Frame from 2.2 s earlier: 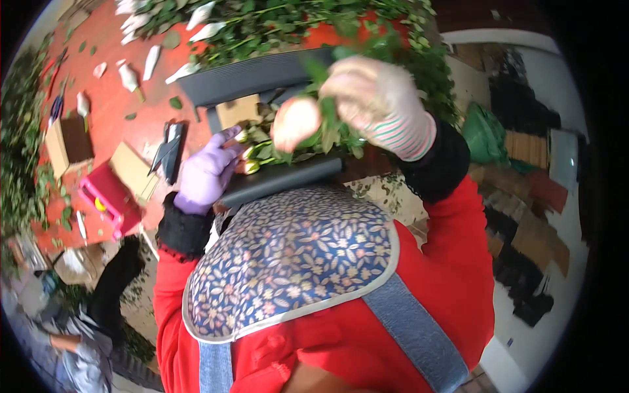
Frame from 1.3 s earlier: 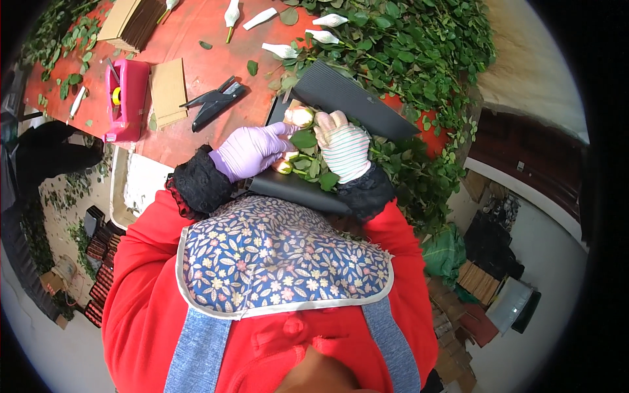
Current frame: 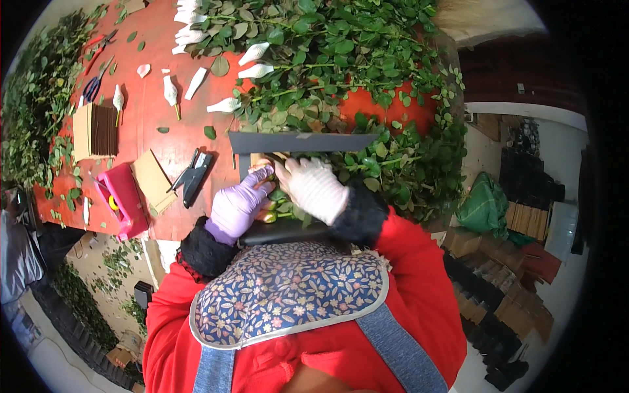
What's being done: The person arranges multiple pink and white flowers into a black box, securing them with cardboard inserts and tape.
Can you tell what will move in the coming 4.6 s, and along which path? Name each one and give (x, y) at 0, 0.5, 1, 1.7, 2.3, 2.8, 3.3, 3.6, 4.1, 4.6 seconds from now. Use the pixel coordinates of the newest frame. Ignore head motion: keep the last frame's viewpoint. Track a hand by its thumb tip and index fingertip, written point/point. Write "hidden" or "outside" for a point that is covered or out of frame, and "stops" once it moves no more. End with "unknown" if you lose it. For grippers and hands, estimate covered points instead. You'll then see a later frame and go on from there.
pink and white rose: (265, 70) (272, 71) (271, 101) (271, 153) (268, 152) (267, 151) (259, 149) (259, 152) (266, 166) (261, 143)
white mesh bud sleeve: (255, 71) (255, 71) (256, 101) (259, 151) (259, 150) (255, 149) (200, 123) stops
left hand: (263, 201)/(271, 185) (260, 207)/(272, 193) (258, 196)/(270, 181) (254, 189)/(265, 174) (247, 175)/(248, 165) (242, 154)/(247, 162) (259, 193)/(260, 172) (257, 186)/(260, 171) (264, 189)/(264, 168) (262, 179)/(263, 165)
right hand: (289, 183)/(285, 166) (315, 76)/(319, 67) (490, 65)/(483, 50) (325, 153)/(326, 149) (289, 153)/(292, 149) (286, 154)/(288, 147) (285, 150)/(291, 148) (275, 160)/(279, 146) (283, 169)/(290, 166) (277, 149)/(283, 143)

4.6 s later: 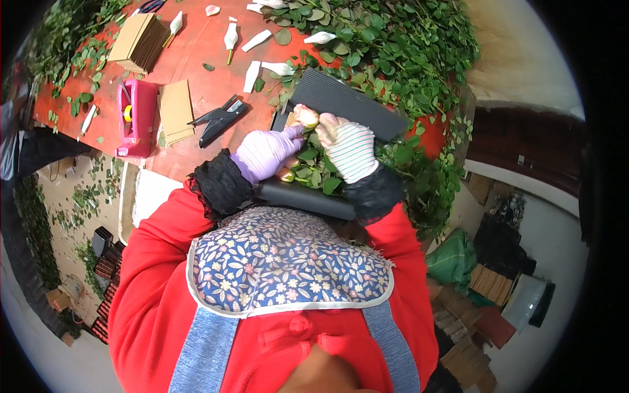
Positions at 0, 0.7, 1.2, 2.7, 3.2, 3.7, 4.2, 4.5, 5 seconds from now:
pink and white rose: (307, 117) (297, 119) (296, 121) (318, 127) (312, 128) hidden hidden hidden hidden
black corrugated box wrapper: (326, 150) (326, 150) (326, 150) (326, 150) (308, 197) (327, 149) (323, 143) (314, 159) (317, 158)
left hand: (292, 151)/(299, 138) (289, 150)/(301, 139) (287, 135)/(300, 127) (303, 157)/(310, 135) (299, 150)/(307, 128) (288, 132)/(298, 118) (289, 162)/(306, 151) (292, 165)/(312, 151) (289, 171)/(307, 157)
right hand: (321, 128)/(327, 125) (316, 130)/(317, 123) (312, 133)/(311, 125) (331, 157)/(332, 133) (354, 226)/(354, 215) (380, 162)/(388, 172) (375, 144)/(388, 157) (312, 144)/(311, 123) (325, 158)/(328, 128)

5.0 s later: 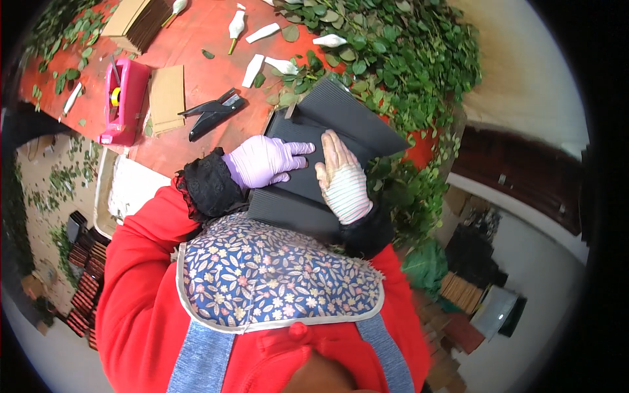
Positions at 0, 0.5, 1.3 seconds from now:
brown cardboard insert: (167, 97) (167, 97) (166, 83)
left hand: (283, 176)/(303, 163) (289, 170)/(307, 136) (173, 94)/(158, 83)
right hand: (320, 165)/(327, 136) (308, 172)/(316, 141) (307, 166)/(315, 137)

